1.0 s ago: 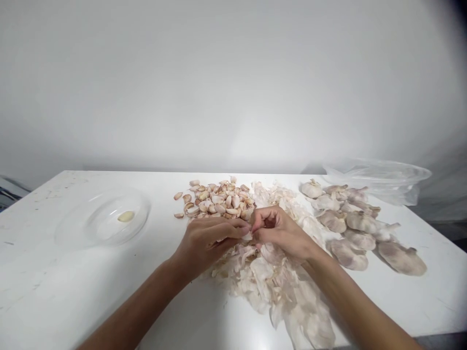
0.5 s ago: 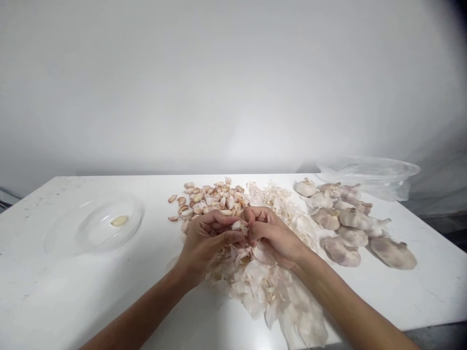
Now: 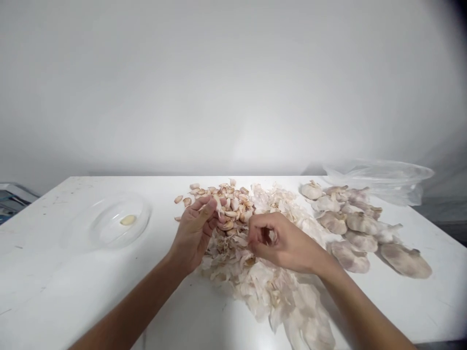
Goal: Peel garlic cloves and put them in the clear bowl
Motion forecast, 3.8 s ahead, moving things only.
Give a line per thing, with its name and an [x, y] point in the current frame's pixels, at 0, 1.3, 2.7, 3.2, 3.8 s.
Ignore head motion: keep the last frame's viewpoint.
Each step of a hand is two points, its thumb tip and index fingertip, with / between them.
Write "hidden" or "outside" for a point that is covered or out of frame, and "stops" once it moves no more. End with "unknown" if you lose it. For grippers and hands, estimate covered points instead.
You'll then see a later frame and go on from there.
garlic clove: [217, 203] [236, 222] stops
left hand: [217, 198]/[216, 203] [236, 219]/[239, 230] [246, 224]/[245, 222] [242, 221]/[245, 223] [238, 216]/[236, 231]
right hand: [254, 247]/[256, 253] [246, 232]/[242, 237] [243, 220]/[250, 222] [257, 217]/[261, 214] [242, 222]/[244, 232]

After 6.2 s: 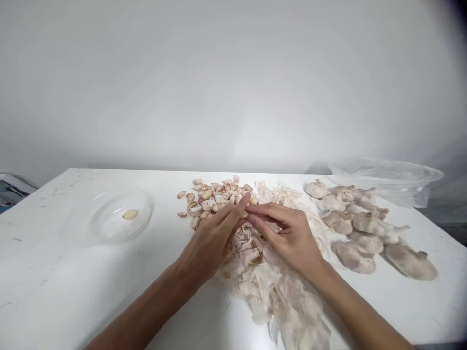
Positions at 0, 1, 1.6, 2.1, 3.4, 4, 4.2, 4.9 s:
garlic clove: [244, 214] [250, 228] [252, 226] [236, 217] [246, 231] [237, 217] [221, 202] [235, 211]
left hand: [241, 223]/[253, 194] [251, 233]/[252, 229] [252, 236]/[254, 223] [239, 220]/[244, 212] [248, 229]/[243, 239] [245, 218]/[234, 218] [225, 198]/[223, 205] [238, 210]/[235, 204]
right hand: [250, 219]/[243, 210] [264, 227]/[260, 231] [258, 226]/[257, 225] [263, 227]/[262, 223] [257, 236]/[257, 238] [256, 235]/[257, 231] [253, 243]/[253, 243] [236, 227]/[236, 226]

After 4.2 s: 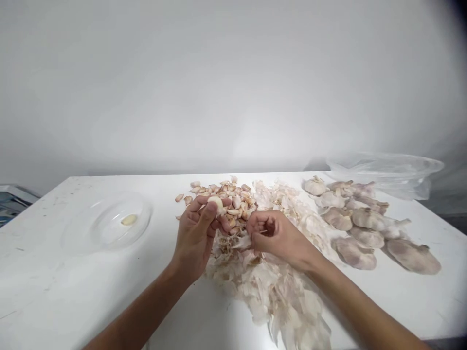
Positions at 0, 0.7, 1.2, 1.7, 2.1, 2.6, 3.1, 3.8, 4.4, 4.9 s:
garlic clove: [216, 204] [230, 213] [237, 223] [241, 229] [225, 211] [238, 217] [240, 217] [239, 214] [239, 212] [244, 224]
left hand: [219, 200]/[218, 207] [233, 212]/[230, 205] [242, 229]/[241, 214] [246, 227]/[251, 228] [224, 204]/[233, 215] [243, 220]/[245, 209] [242, 222]/[243, 208] [236, 213]/[246, 205] [240, 215]/[238, 215] [245, 230]/[241, 228]
right hand: [249, 243]/[250, 244] [232, 228]/[232, 227] [249, 227]/[259, 245] [253, 238]/[263, 259] [247, 232]/[261, 249] [247, 223]/[247, 219] [252, 218]/[249, 228] [258, 208]/[267, 223] [252, 215]/[246, 209] [255, 226]/[250, 227]

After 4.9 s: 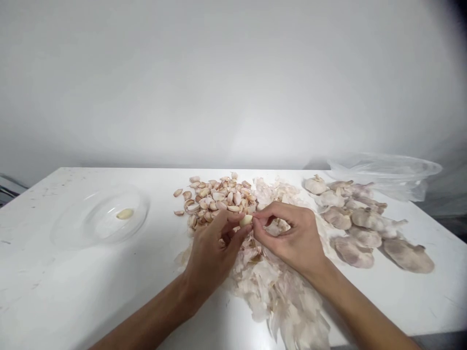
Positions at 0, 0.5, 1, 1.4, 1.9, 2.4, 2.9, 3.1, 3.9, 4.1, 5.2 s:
garlic clove: [246, 221] [253, 222] [247, 214] [239, 208] [242, 212] [178, 165] [115, 208] [121, 207] stops
left hand: [248, 227]/[243, 225] [253, 220]/[255, 223] [250, 215]/[255, 225] [236, 206]/[248, 218] [239, 207]/[244, 227] [177, 174]/[183, 173] [113, 199]/[112, 203] [116, 182]/[113, 187] [231, 199]/[232, 201] [239, 212]/[240, 211] [242, 220]/[251, 203]
right hand: [258, 223]/[253, 224] [259, 220]/[261, 222] [262, 213]/[263, 216] [254, 233]/[260, 239] [250, 217]/[247, 212] [252, 240]/[260, 251] [249, 216]/[243, 211] [248, 211]/[250, 215] [254, 219]/[249, 216] [255, 220]/[250, 218] [248, 218]/[244, 208]

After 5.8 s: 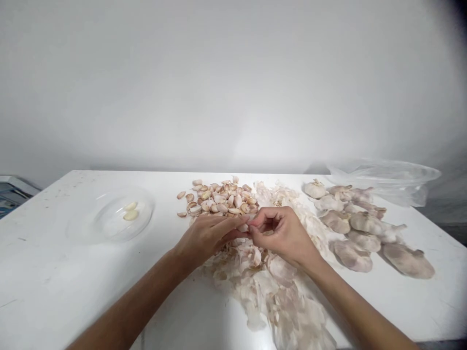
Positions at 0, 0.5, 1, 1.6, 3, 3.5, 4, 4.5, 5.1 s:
garlic clove: [244, 227] [243, 233] [242, 226] [235, 207] [239, 204] [246, 216] [249, 223] [247, 213] [239, 207]
left hand: [245, 233]/[253, 220] [243, 238]/[255, 226] [246, 234]/[252, 219] [236, 205]/[246, 200] [241, 207]/[244, 195] [248, 219]/[255, 210] [248, 226]/[255, 231] [247, 215]/[256, 209] [241, 210]/[245, 199]
right hand: [249, 235]/[251, 236] [249, 244]/[255, 241] [250, 232]/[247, 231] [253, 225]/[258, 228] [249, 226]/[253, 237] [256, 217]/[247, 216] [260, 225]/[262, 234] [262, 217]/[270, 219] [247, 217]/[243, 218]

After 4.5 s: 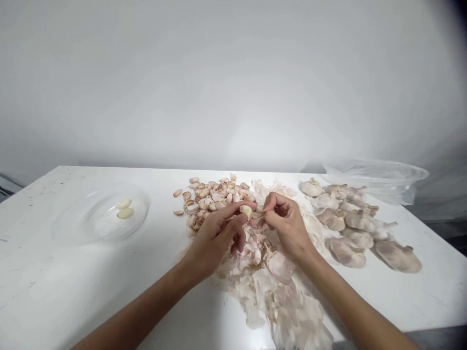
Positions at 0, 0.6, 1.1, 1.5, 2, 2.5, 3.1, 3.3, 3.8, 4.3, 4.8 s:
garlic clove: [246, 211] [239, 205] [226, 196] [242, 206] [244, 213] [242, 215] [249, 225] [254, 235] [241, 209] [244, 212] [248, 226]
left hand: [247, 214]/[256, 208] [241, 208]/[244, 197] [227, 197]/[231, 185] [238, 208]/[242, 201] [242, 214]/[243, 211] [243, 212]/[243, 216] [250, 220]/[251, 229] [255, 233]/[253, 246] [239, 205]/[243, 203] [245, 217]/[246, 209] [242, 232]/[246, 235]
right hand: [261, 215]/[269, 217] [246, 215]/[242, 216] [243, 222]/[255, 237] [256, 207]/[249, 200] [253, 214]/[247, 207] [250, 223]/[244, 216] [259, 227]/[258, 228] [262, 219]/[263, 219] [257, 231]/[255, 240] [252, 219]/[246, 211] [255, 230]/[255, 236]

